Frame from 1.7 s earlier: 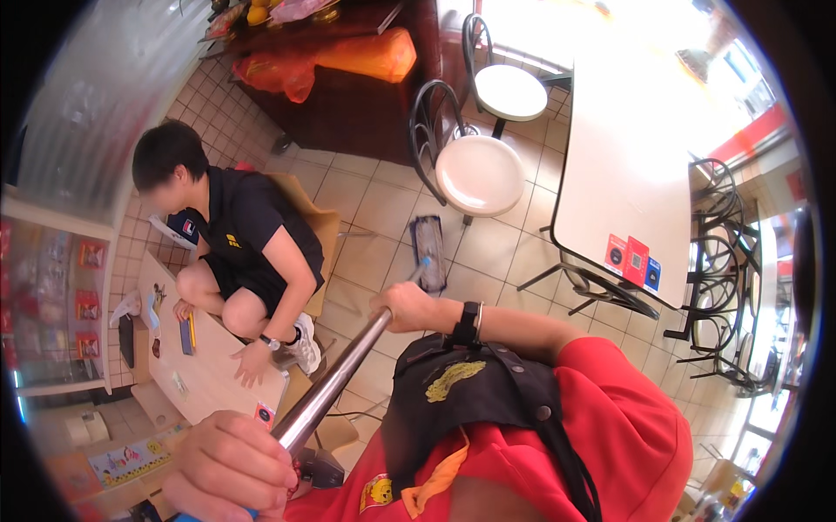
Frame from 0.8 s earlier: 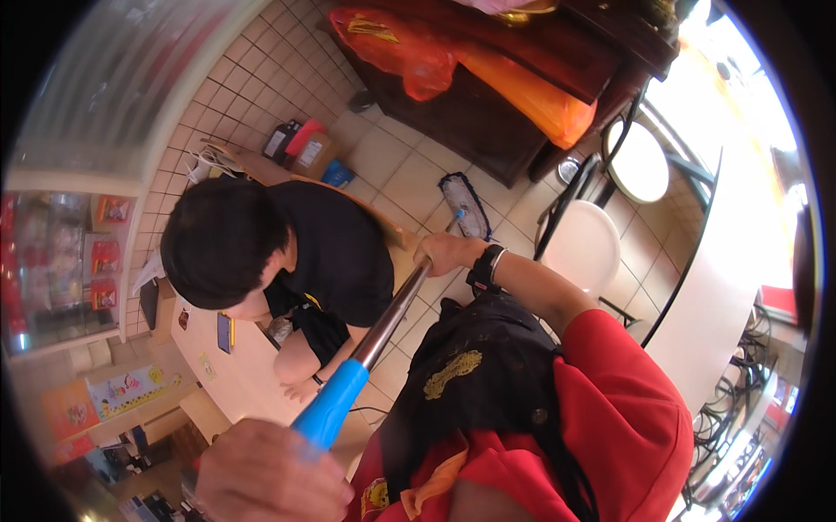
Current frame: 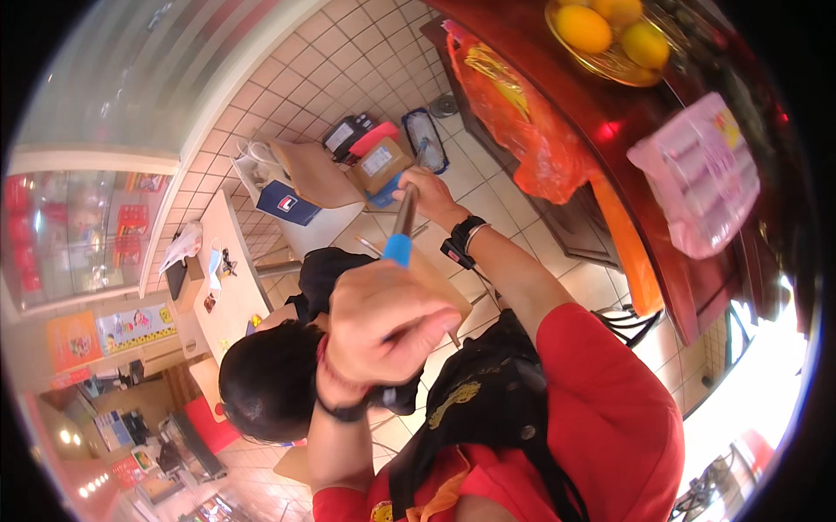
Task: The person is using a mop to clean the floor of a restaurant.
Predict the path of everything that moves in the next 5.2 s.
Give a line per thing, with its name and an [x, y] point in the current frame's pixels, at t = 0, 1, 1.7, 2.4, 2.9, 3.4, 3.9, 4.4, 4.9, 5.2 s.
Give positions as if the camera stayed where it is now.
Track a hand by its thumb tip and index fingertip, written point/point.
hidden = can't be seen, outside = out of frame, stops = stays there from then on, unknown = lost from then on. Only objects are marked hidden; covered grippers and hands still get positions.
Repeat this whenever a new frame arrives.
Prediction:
flat mop with steel pole and blue grip: [406, 215] [401, 195] [399, 230] [410, 272] [388, 327] [463, 303] outside [478, 416] [492, 446] [485, 492]
left hand: [449, 320]/[439, 314] [385, 312]/[389, 310] outside [276, 491]/[266, 435] outside outside/[448, 486] outside outside outside outside
right hand: [398, 188]/[408, 185] [392, 203]/[402, 197] [382, 238]/[395, 229] [401, 272]/[407, 266] [390, 303]/[395, 294] [433, 263]/[440, 262] unknown

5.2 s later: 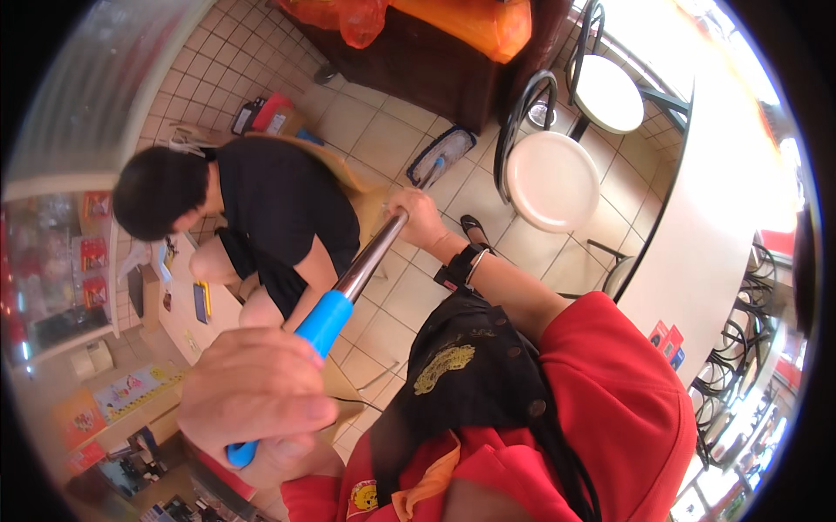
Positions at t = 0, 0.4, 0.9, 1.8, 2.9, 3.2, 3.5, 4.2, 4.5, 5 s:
flat mop with steel pole and blue grip: [389, 232] [363, 362] [336, 324] [345, 299] [419, 255] [403, 323] [396, 382] [466, 409] [420, 440] [378, 396]
left hand: [309, 445]/[310, 425] outside/[272, 520] [225, 465]/[231, 464] [212, 463]/[214, 459] [313, 426]/[320, 408] [311, 488]/[317, 481] outside outside outside [405, 521]/outside
right hand: [388, 219]/[397, 216] [393, 299]/[399, 295] [383, 279]/[383, 275] [391, 270]/[391, 264] [442, 232]/[442, 228] [422, 285]/[426, 281] [410, 335]/[410, 329] [476, 348]/[477, 346] [432, 382]/[427, 379] [376, 343]/[368, 341]

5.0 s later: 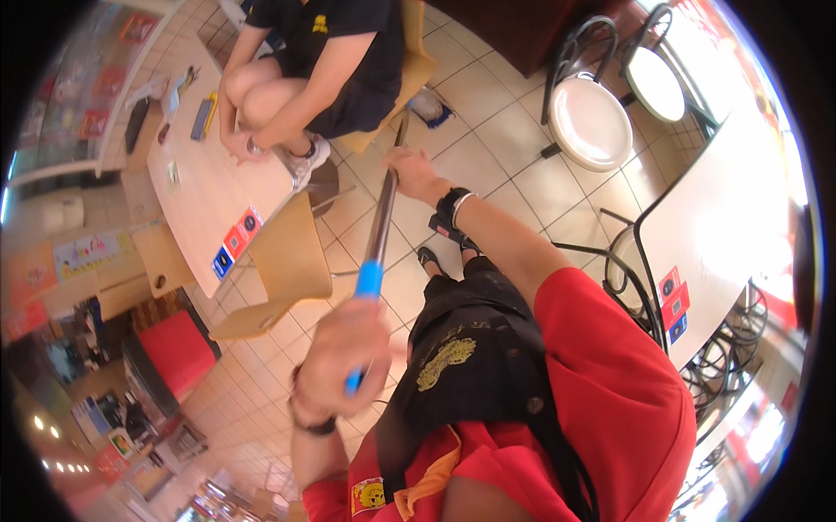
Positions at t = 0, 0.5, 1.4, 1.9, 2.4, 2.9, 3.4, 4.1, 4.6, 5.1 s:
flat mop with steel pole and blue grip: [388, 193] [388, 282] [440, 388] [453, 285] [427, 300] [441, 371] [414, 358] [403, 409] [387, 420] [365, 378]
left hand: [382, 378]/[388, 375] [379, 465]/[383, 449] [443, 485]/[442, 479] [485, 374]/[485, 362] [439, 417]/[440, 411] outside [441, 469]/[443, 465] outside outside [391, 509]/[404, 501]
right hand: [386, 176]/[379, 169] [391, 250]/[390, 245] [457, 351]/[455, 351] [454, 247]/[451, 248] [451, 276]/[447, 271] [472, 407]/[472, 406] [416, 325]/[415, 322] [415, 379]/[415, 383] [396, 385]/[396, 389] [375, 340]/[374, 345]

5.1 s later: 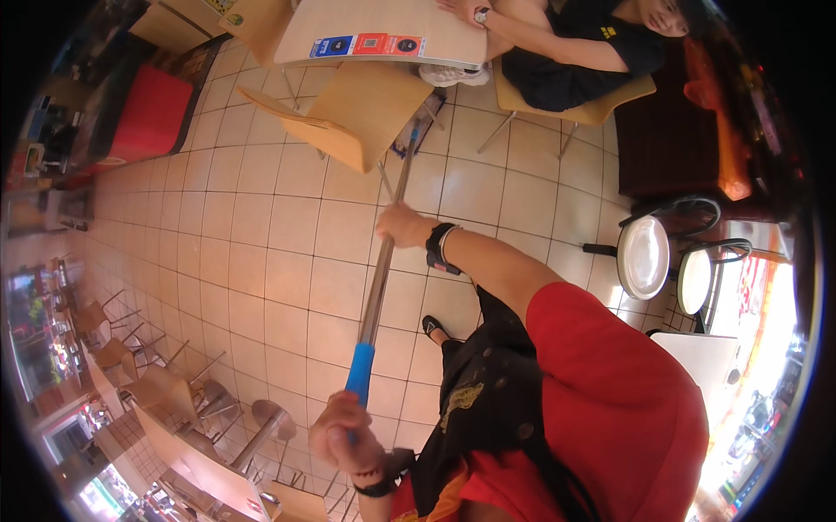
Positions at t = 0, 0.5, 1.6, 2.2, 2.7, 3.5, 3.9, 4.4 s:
flat mop with steel pole and blue grip: [387, 254] [384, 355] [422, 272] [367, 398] [458, 206] [386, 250] [196, 255] [255, 237]
left hand: [320, 438]/[344, 435] outside [437, 494]/[449, 466] outside [350, 324]/[368, 302] [195, 278]/[204, 289] [43, 271]/[50, 269] [110, 275]/[116, 266]
right hand: [389, 242]/[384, 246] [399, 328]/[400, 329] [399, 244]/[399, 241] [374, 335]/[371, 335] [443, 197]/[444, 196] [416, 247]/[421, 243] [239, 259]/[247, 257] [281, 238]/[283, 235]

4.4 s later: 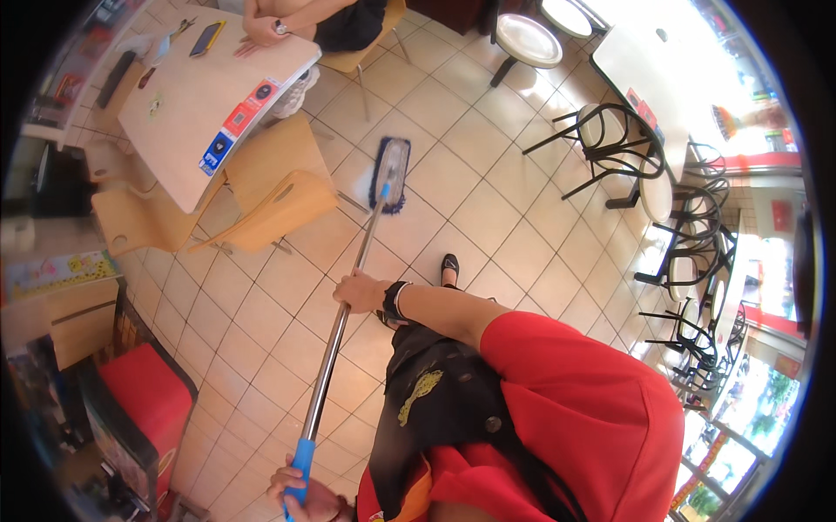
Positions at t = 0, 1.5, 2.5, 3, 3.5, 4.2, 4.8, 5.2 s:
flat mop with steel pole and blue grip: [344, 313] [372, 272] [455, 205] [454, 237] [512, 207] [431, 259] [557, 195] [482, 231]
left hand: [288, 494]/[282, 480] [254, 435]/[261, 430] [368, 328]/[368, 324] [285, 364]/[298, 358] [449, 282]/[451, 282] [251, 396]/[265, 390] [527, 213]/[525, 218] [361, 301]/[365, 308]
right hand: [353, 304]/[351, 300] [362, 282]/[361, 278] [433, 208]/[437, 201] [436, 242]/[440, 237] [494, 208]/[493, 205] [395, 278]/[397, 275] [537, 194]/[541, 191] [456, 233]/[461, 228]

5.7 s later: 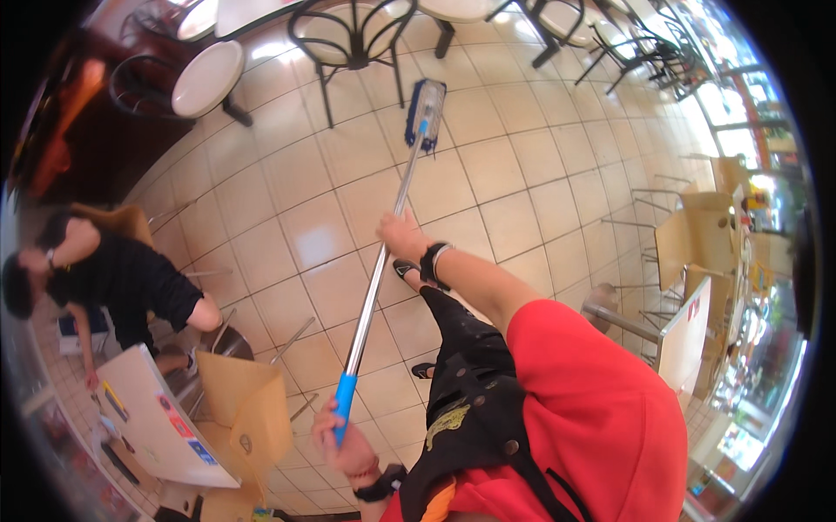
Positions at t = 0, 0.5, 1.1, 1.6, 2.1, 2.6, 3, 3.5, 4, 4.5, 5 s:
flat mop with steel pole and blue grip: [385, 251] [500, 188] [439, 440] [431, 503] [480, 310] [474, 469] [487, 386] [535, 201] [621, 140] [646, 158] [587, 261]
left hand: [324, 432]/[334, 426] [454, 291]/[459, 287] outside outside [518, 454]/[524, 454] outside outside [500, 342]/[507, 332] [618, 140]/[621, 142] [673, 176]/[680, 179] [610, 398]/[604, 397]
right hand: [387, 244]/[385, 238] [495, 186]/[492, 176] [413, 391]/[413, 381] [414, 433]/[414, 431] [460, 259]/[450, 251] [441, 423]/[437, 421] [444, 399]/[440, 398] [510, 206]/[505, 201] [601, 146]/[599, 139] [613, 164]/[609, 160] [541, 250]/[535, 242]

